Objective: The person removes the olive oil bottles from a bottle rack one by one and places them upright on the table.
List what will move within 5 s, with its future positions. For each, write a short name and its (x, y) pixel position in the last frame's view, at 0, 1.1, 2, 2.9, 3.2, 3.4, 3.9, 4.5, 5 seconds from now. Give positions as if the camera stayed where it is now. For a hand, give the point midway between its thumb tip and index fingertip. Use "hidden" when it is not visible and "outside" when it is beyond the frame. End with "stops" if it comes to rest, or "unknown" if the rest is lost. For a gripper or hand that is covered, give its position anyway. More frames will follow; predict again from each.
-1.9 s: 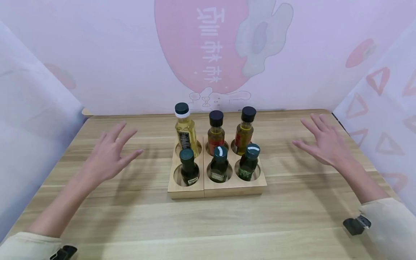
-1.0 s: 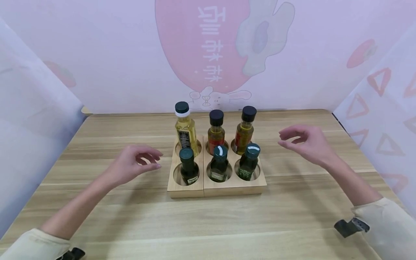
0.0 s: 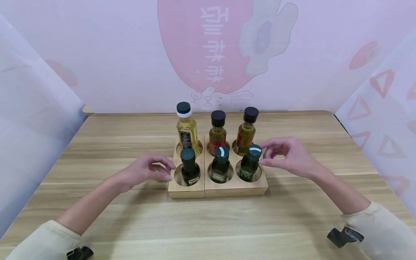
small dark green olive oil bottle: (250, 164) (249, 164) (248, 164) (252, 162) (254, 160) (256, 157) (263, 151) (272, 147) (280, 143)
right hand: (252, 157) (243, 156) (242, 156) (246, 152) (250, 148) (253, 146) (261, 138) (271, 132) (279, 128)

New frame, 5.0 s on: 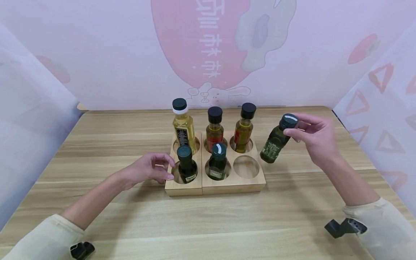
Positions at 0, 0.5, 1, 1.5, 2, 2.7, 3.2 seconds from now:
small dark green olive oil bottle: (278, 139) (283, 136) (282, 133) (283, 130) (286, 126) (290, 119) (293, 115)
right hand: (277, 124) (283, 122) (280, 119) (281, 116) (283, 113) (288, 105) (292, 101)

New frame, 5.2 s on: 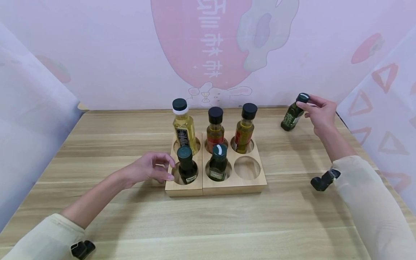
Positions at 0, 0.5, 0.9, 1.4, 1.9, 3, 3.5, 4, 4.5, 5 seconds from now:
right hand: (292, 98) (291, 100) (294, 104) (292, 109) (276, 116) (242, 122) stops

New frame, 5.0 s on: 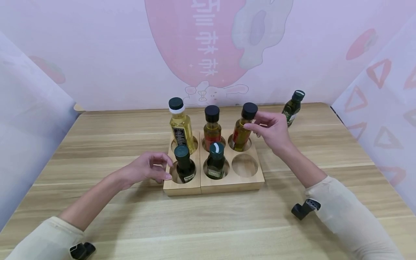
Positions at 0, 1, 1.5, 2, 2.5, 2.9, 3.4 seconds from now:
red-label olive oil bottle with black cap: (243, 129) (258, 114) (266, 111) (271, 112) (269, 116) (268, 115) (267, 113)
right hand: (238, 119) (257, 102) (266, 97) (270, 98) (266, 103) (265, 103) (264, 100)

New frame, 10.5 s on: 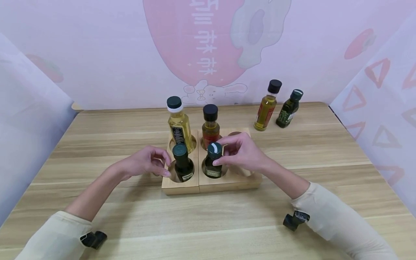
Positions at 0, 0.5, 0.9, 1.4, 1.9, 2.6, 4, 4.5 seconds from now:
small dark green olive oil bottle: (214, 160) (214, 160) (216, 158) (217, 156) (217, 156) (223, 150) (234, 141) (237, 135)
right hand: (206, 157) (206, 155) (208, 151) (211, 148) (211, 147) (218, 140) (230, 130) (233, 124)

